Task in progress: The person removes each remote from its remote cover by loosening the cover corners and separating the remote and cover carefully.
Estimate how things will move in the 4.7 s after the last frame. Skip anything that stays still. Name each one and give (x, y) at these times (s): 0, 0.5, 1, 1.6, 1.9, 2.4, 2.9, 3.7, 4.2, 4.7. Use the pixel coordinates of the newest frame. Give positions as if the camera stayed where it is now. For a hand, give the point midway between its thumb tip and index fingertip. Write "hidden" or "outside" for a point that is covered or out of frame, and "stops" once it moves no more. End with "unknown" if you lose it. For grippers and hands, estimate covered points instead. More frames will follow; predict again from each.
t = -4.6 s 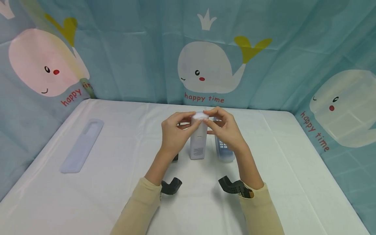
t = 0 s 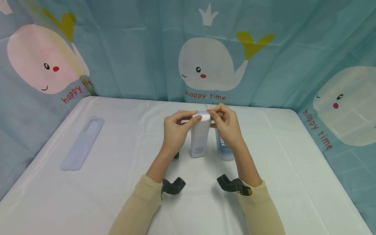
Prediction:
white remote control: (200, 135) (200, 135) (200, 135) (200, 134) (200, 133) (200, 133) (200, 130) (201, 125) stops
translucent silicone remote cover: (200, 136) (200, 136) (199, 136) (199, 135) (199, 134) (200, 134) (200, 132) (200, 127) stops
left hand: (195, 115) (196, 115) (195, 114) (192, 113) (192, 115) (192, 128) (192, 128) (192, 125) (192, 128) (192, 132)
right hand: (207, 113) (207, 112) (208, 112) (206, 110) (206, 111) (206, 113) (206, 117) (202, 123) (202, 127) (201, 130)

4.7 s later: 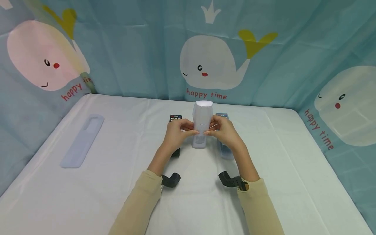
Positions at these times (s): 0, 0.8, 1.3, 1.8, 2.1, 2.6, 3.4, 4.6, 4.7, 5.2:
white remote control: (202, 124) (201, 123) (202, 122) (202, 121) (202, 118) (202, 113) (204, 115) (205, 124) stops
right hand: (202, 129) (202, 131) (201, 132) (202, 129) (202, 127) (204, 121) (210, 110) (214, 108) (213, 109) (216, 111)

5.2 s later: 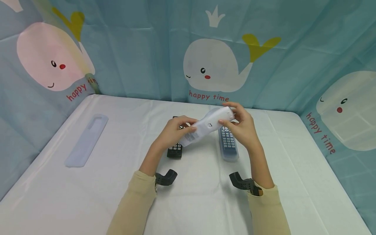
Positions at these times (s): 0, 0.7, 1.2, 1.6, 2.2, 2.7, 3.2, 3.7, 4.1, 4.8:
white remote control: (208, 125) (209, 124) (210, 122) (211, 122) (212, 122) (212, 122) (213, 122) (213, 122) (214, 121) (218, 120)
left hand: (193, 126) (189, 127) (181, 127) (180, 128) (180, 129) (179, 128) (179, 128) (178, 128) stops
right hand: (219, 113) (221, 113) (225, 111) (226, 111) (227, 111) (228, 110) (229, 110) (229, 111) (230, 111) (234, 110)

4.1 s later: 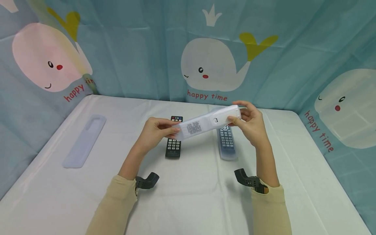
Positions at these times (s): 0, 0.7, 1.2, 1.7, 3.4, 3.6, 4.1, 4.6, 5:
white remote control: (211, 121) (216, 119) (217, 119) (218, 119) (224, 118) (224, 118) (225, 117) (226, 117) (229, 116)
translucent silicone remote cover: (199, 125) (199, 125) (198, 125) (197, 125) (194, 125) stops
left hand: (175, 128) (173, 128) (172, 128) (171, 128) (168, 127) (168, 127) stops
right hand: (228, 110) (231, 110) (232, 109) (233, 109) (240, 108) (241, 108) (242, 107) (243, 108) (245, 108)

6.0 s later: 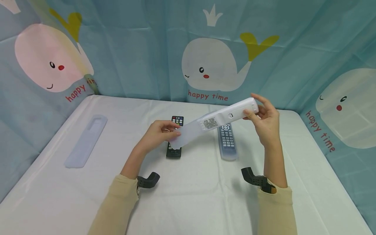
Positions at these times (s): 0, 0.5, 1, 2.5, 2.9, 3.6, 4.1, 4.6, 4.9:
white remote control: (229, 114) (226, 114) (222, 115) (223, 114) (224, 113) (224, 113) (226, 113) (235, 109) (235, 110)
translucent silicone remote cover: (193, 131) (191, 133) (191, 136) (190, 138) (190, 138) (190, 138) (189, 138) (187, 137) (187, 135)
left hand: (176, 132) (181, 133) (184, 133) (186, 131) (186, 131) (186, 131) (185, 130) (183, 130) (182, 129)
right hand: (246, 102) (242, 101) (237, 102) (238, 101) (240, 100) (241, 99) (243, 99) (256, 97) (256, 97)

